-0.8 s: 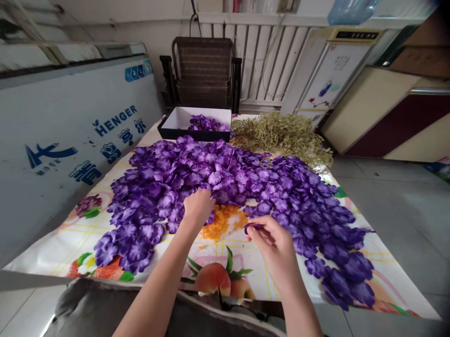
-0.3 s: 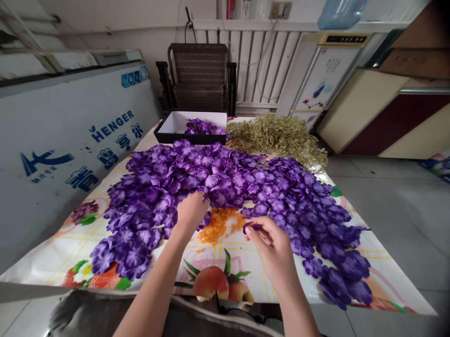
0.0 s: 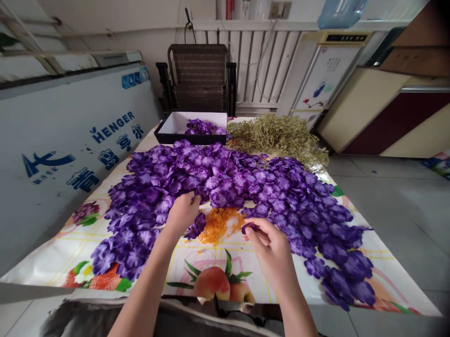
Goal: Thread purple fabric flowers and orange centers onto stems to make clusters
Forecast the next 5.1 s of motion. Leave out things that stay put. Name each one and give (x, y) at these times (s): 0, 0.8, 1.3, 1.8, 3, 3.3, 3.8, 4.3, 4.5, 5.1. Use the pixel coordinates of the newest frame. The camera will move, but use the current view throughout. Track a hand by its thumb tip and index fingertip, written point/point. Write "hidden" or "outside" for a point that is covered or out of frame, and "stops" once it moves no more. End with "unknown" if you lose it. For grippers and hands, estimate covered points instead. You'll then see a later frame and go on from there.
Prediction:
stem with purple flower cluster: (195, 226) (213, 232) (217, 264) (216, 293) outside outside (262, 329) (260, 307) (261, 302) (248, 286)
small purple fabric flower: (249, 227) (241, 248) (254, 244) (257, 254) outside (323, 310) (296, 276) (292, 262) (287, 262) (273, 260)
left hand: (202, 200)/(197, 202) (217, 207)/(209, 220) (232, 228)/(214, 249) (237, 246)/(218, 273) (266, 304)/outside (278, 309)/(290, 325) (276, 275)/(274, 292) (272, 259)/(266, 279) (264, 256)/(262, 277) (255, 239)/(253, 256)
right hand: (246, 227)/(243, 225) (241, 241)/(238, 244) (253, 242)/(253, 242) (255, 251)/(254, 249) (302, 333)/(299, 332) (319, 312)/(314, 305) (294, 273)/(293, 272) (290, 259)/(287, 260) (284, 258)/(280, 260) (278, 259)/(267, 260)

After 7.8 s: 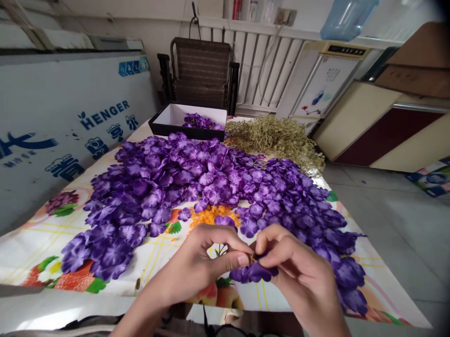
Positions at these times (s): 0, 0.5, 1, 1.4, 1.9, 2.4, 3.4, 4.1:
stem with purple flower cluster: (245, 265) (246, 264) (243, 277) (249, 298) (249, 278) (251, 263) (205, 244) (209, 257)
small purple fabric flower: (263, 271) (265, 273) (265, 284) (274, 303) (270, 268) (263, 260) hidden hidden
left hand: (252, 258)/(255, 263) (251, 262)/(254, 269) (252, 273)/(253, 284) (266, 293)/(259, 316) (260, 267)/(253, 282) (254, 258)/(247, 273) (209, 207)/(204, 218) (215, 222)/(214, 226)
right hand: (259, 263)/(266, 275) (260, 265)/(265, 275) (259, 273)/(264, 287) (260, 290)/(275, 307) (272, 266)/(273, 267) (257, 254)/(267, 266) (217, 256)/(206, 247) (226, 250)/(223, 264)

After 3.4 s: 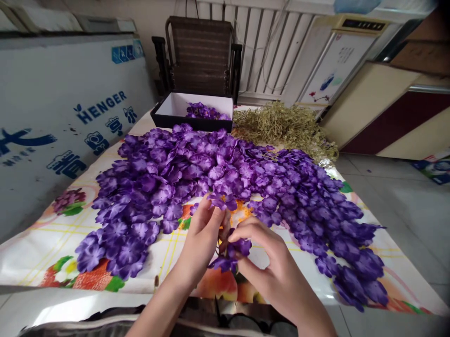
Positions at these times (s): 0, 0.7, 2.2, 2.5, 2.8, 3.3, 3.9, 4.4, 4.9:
stem with purple flower cluster: (228, 242) (234, 255) (225, 258) (247, 233) (266, 220) (244, 238) (230, 237) (220, 233) (227, 279)
left hand: (229, 202)/(223, 214) (238, 219)/(236, 223) unknown
right hand: (240, 253)/(230, 245) (250, 247)/(250, 262) (243, 263)/(234, 240) (258, 245)/(257, 251) (267, 221)/(271, 239) (249, 227)/(249, 249) (280, 213)/(274, 208) (268, 222)/(265, 216) (261, 222)/(261, 216)

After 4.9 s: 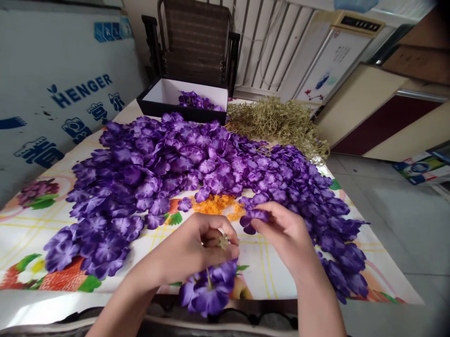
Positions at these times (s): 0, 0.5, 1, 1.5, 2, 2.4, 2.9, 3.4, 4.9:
stem with purple flower cluster: (211, 279) (225, 303) (218, 295) (220, 289) (219, 296) (216, 268) (209, 279) (211, 268) (206, 278)
purple fabric flower: (253, 220) (252, 249) (241, 238) (237, 234) (251, 237) (250, 220) (250, 224) stops
left hand: (241, 254)/(233, 255) (256, 248)/(239, 266) (237, 237)/(237, 256) (241, 238)/(236, 261) (233, 241)/(223, 269) (221, 237)/(216, 250) (233, 216)/(227, 244) (230, 228)/(220, 244) (215, 240)/(211, 260)
right hand: (251, 219)/(251, 212) (274, 241)/(268, 272) (244, 242)/(239, 244) (246, 238)/(238, 240) (264, 218)/(260, 227) (261, 207)/(254, 206) (245, 236)/(240, 244) (258, 204)/(251, 201) (248, 199)/(241, 204)

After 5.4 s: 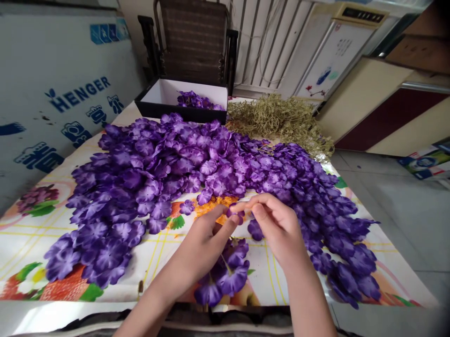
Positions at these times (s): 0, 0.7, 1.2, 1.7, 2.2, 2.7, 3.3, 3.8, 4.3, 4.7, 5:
stem with purple flower cluster: (225, 267) (229, 241) (237, 253) (237, 255) (235, 254) (234, 273) (229, 272) (256, 272) (253, 283) (262, 320) outside
orange flower center: (247, 210) (257, 200) (237, 217) (238, 216) (236, 217) hidden hidden hidden hidden hidden hidden
small purple fabric flower: hidden hidden hidden hidden hidden hidden (256, 222) (282, 246) (268, 232) (272, 263) outside
left hand: (238, 216)/(238, 222) (225, 211)/(221, 227) (236, 218)/(232, 237) (236, 219)/(231, 240) (234, 218)/(229, 238) (233, 227)/(230, 249) (228, 248)/(229, 241) (255, 228)/(249, 248) (254, 239)/(254, 259) (260, 285)/(256, 307) outside
right hand: (253, 201)/(246, 207) (258, 201)/(257, 200) (238, 214)/(237, 218) (238, 214)/(239, 218) (238, 213)/(238, 219) (240, 218)/(237, 201) (256, 216)/(253, 217) (279, 239)/(282, 246) (267, 233)/(269, 244) (268, 262)/(266, 268) outside/(347, 331)

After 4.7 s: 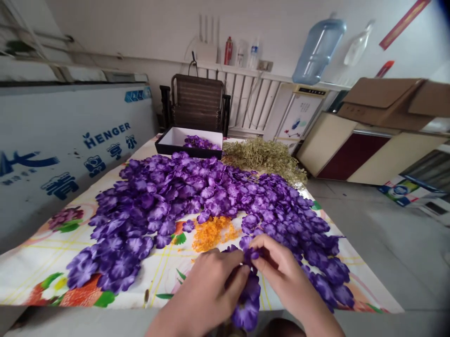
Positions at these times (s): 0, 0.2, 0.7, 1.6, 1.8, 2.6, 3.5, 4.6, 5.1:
stem with purple flower cluster: (246, 292) (256, 323) outside outside outside outside (262, 295) (253, 264) (251, 273)
small purple fabric flower: (253, 253) (291, 268) outside outside outside (301, 322) (265, 257) (258, 243) hidden
left hand: (245, 268)/(243, 287) (245, 284)/(254, 294) (265, 316)/(260, 333) outside (279, 331)/outside (272, 323)/outside (247, 273)/(255, 267) (241, 241)/(247, 240) (244, 254)/(250, 255)
right hand: (250, 252)/(249, 257) (281, 263)/(280, 264) outside outside outside (298, 317)/(296, 325) (268, 249)/(267, 261) (264, 233)/(257, 231) (268, 230)/(256, 262)

